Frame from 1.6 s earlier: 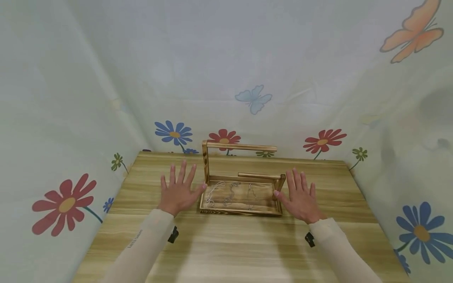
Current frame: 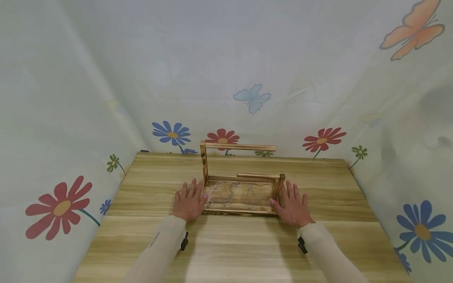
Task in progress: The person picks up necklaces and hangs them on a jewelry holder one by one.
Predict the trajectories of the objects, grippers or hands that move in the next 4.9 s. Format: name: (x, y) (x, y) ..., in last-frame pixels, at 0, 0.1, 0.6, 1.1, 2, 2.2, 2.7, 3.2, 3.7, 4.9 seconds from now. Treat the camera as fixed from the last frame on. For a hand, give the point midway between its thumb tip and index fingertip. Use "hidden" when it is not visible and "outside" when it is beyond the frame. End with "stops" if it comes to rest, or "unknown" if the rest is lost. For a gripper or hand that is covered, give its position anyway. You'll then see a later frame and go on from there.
right hand: (272, 190) (271, 191) (271, 193) (271, 195) (271, 198) (270, 200) (261, 203) (249, 199) (234, 193) (212, 187)

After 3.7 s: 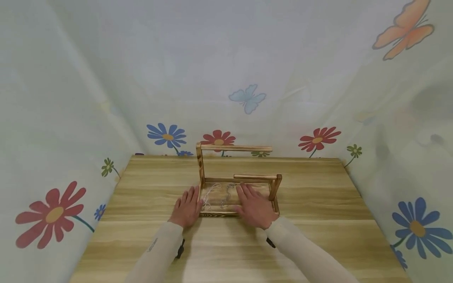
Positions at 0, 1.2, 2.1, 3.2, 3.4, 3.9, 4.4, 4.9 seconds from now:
right hand: (231, 195) (209, 189) (211, 192) (211, 190) (211, 188) (216, 182) (236, 184) (241, 191)

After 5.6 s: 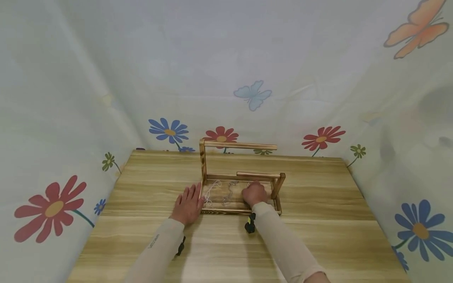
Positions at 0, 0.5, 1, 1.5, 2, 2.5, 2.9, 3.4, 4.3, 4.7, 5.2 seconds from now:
thin chain necklace: (245, 194) (246, 194) (248, 194) (247, 195) (244, 196) (238, 197) (233, 197) (230, 193) (232, 187) (230, 185) (229, 180)
right hand: (244, 191) (245, 189) (242, 186) (240, 185) (238, 183) (231, 182) (228, 181) (228, 176) (229, 164) (227, 159) (226, 154)

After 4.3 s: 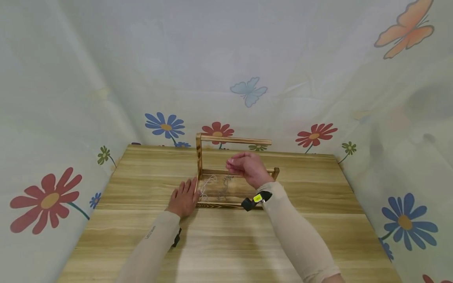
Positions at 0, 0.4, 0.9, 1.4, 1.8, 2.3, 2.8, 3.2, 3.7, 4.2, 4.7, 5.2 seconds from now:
thin chain necklace: (228, 180) (226, 178) (225, 173) (224, 170) (225, 167) (227, 165) (232, 162) (237, 161) (248, 161) (259, 160) (266, 158) (268, 158)
right hand: (225, 159) (223, 154) (222, 149) (221, 143) (223, 139) (227, 135) (233, 133) (239, 133) (250, 132) (263, 130) (270, 128) (273, 127)

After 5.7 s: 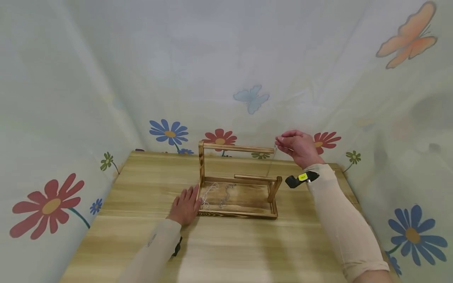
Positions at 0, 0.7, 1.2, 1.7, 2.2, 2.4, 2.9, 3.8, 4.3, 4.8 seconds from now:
thin chain necklace: (270, 166) (266, 167) (258, 166) (248, 165) (234, 165) (228, 165) (223, 167) (218, 172) stops
right hand: (274, 135) (269, 137) (261, 137) (248, 136) (232, 136) (226, 137) (219, 141) (213, 154) (216, 155) (217, 148)

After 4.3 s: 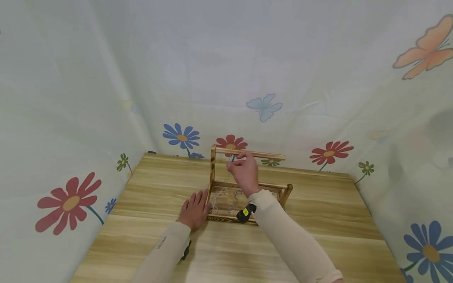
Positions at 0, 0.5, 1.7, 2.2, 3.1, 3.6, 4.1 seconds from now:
right hand: (227, 160) (228, 153) (221, 153) (226, 151) (221, 147) (219, 143) (213, 149)

